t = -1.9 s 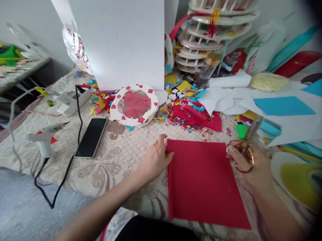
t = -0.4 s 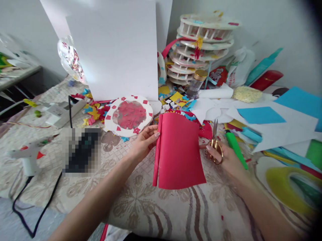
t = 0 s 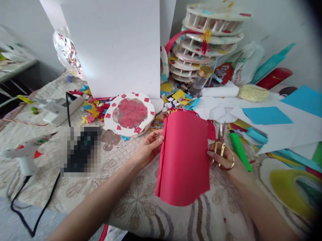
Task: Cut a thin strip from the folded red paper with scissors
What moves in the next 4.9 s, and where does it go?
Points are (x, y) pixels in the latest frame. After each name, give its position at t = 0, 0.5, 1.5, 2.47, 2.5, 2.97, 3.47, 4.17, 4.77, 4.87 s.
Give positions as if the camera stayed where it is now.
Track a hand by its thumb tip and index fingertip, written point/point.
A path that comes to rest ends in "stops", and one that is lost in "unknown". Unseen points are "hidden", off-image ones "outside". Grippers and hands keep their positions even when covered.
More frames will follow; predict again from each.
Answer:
red paper sheet: (184, 158) (199, 157) (200, 159) (184, 151) stops
gold-handled scissors: (220, 145) (229, 144) (251, 141) (210, 179) (209, 180) (186, 202) (183, 205) (179, 195) stops
left hand: (165, 139)/(164, 133) (171, 150)/(167, 139) (171, 149)/(169, 143) (166, 142)/(162, 139) (165, 142)/(161, 140) (164, 141)/(159, 143) (166, 144)/(159, 145) (166, 145)/(161, 148) (167, 144)/(163, 152) (167, 145)/(164, 153)

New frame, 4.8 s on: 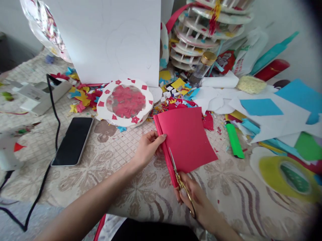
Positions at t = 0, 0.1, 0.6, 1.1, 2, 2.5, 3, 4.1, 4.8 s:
red paper sheet: (186, 141) (185, 141) (187, 139) (188, 137) (186, 137) (188, 137) (190, 137) (190, 137) (194, 138)
gold-handled scissors: (180, 182) (180, 182) (181, 181) (180, 178) (179, 175) (180, 176) (180, 172) (179, 169) (181, 166)
left hand: (167, 134)/(162, 142) (167, 135)/(163, 143) (167, 135)/(165, 144) (168, 135)/(166, 144) (166, 134)/(166, 141) (168, 136)/(169, 144) (171, 140)/(173, 146) (171, 140)/(171, 148) (176, 147)/(174, 155)
right hand: (178, 188)/(172, 189) (178, 186)/(173, 188) (181, 185)/(179, 191) (181, 183)/(177, 189) (176, 180)/(177, 187) (178, 180)/(177, 187) (180, 177)/(174, 182) (176, 174)/(176, 180) (178, 171)/(178, 177)

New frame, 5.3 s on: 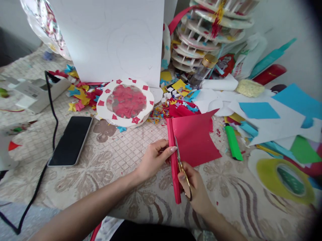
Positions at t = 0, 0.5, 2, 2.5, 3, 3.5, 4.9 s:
folded red paper strip: hidden hidden (176, 167) (176, 167) (176, 166) (176, 165) (166, 154)
gold-handled scissors: (181, 166) (182, 164) (181, 159) (182, 156) (182, 154) (183, 153) (235, 134)
left hand: (177, 147)/(176, 156) (178, 152)/(177, 159) (180, 155)/(177, 163) (180, 155)/(179, 162) (180, 155)/(179, 162) (180, 155)/(178, 162) (171, 141)/(172, 142)
right hand: (177, 171)/(176, 176) (179, 168)/(176, 172) (178, 162)/(173, 166) (177, 160)/(174, 164) (178, 157)/(175, 162) (179, 156)/(177, 162) (224, 138)/(227, 138)

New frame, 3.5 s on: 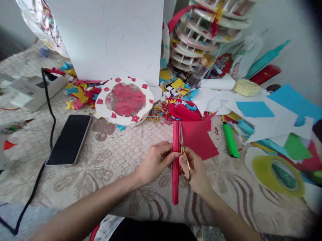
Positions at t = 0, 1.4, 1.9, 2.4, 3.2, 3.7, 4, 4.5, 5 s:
red paper sheet: (198, 139) (194, 140) (203, 130) (225, 108) stops
folded red paper strip: (176, 163) (166, 152) (167, 150) (165, 160) (165, 163) (166, 161) (166, 162) (167, 164) (161, 158)
gold-handled scissors: (183, 150) (232, 132) (242, 121) (269, 93) (195, 132) (195, 132) (197, 131) (198, 133) (182, 141)
left hand: (180, 153)/(178, 160) (171, 139)/(171, 140) (171, 139)/(172, 141) (170, 140)/(174, 140) (178, 155)/(174, 151) (178, 149)/(172, 152) (179, 152)/(173, 154) (179, 157)/(173, 154) (169, 138)/(165, 143)
right hand: (179, 153)/(177, 159) (222, 136)/(224, 136) (229, 123)/(234, 123) (253, 96)/(252, 101) (185, 139)/(188, 144) (186, 136)/(186, 142) (188, 135)/(188, 139) (188, 138)/(190, 143) (174, 146)/(173, 150)

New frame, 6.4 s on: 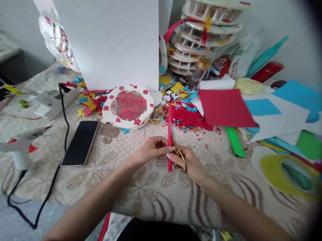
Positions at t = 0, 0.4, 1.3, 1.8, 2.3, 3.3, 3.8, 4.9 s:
folded red paper strip: (170, 138) (167, 132) (167, 131) (167, 134) (161, 146) (162, 150) (155, 153) outside
gold-handled scissors: (176, 147) (175, 147) (178, 146) (176, 150) (173, 160) (175, 161) (188, 146) (190, 150)
left hand: (174, 149)/(169, 149) (173, 146)/(168, 147) (171, 142)/(168, 146) (171, 143)/(169, 148) (161, 132)/(158, 137) (164, 137)/(160, 143) (165, 143)/(161, 146) outside
right hand: (167, 156)/(170, 159) (168, 154)/(169, 158) (171, 151)/(173, 157) (169, 156)/(173, 161) (165, 171)/(173, 172) (167, 168)/(173, 173) (191, 150)/(192, 148) (45, 171)/(49, 167)

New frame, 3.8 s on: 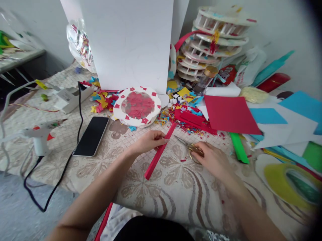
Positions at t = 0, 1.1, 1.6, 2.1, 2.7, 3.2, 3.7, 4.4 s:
folded red paper strip: (160, 151) outside (19, 176) (41, 166) (64, 156) (63, 159) (62, 161) (76, 147)
white hot glue gun: (40, 135) (40, 135) (34, 139) (33, 140) (105, 123) (163, 134) (162, 136) (161, 137)
left hand: (171, 142)/(166, 144) outside/(4, 167) (12, 166)/(22, 165) unknown
right hand: (194, 152)/(195, 150) (62, 157)/(65, 154) (26, 148)/(50, 139) (25, 150)/(43, 140) (91, 133)/(98, 132) (156, 139)/(157, 139) (155, 141)/(155, 139) (154, 142)/(155, 145)

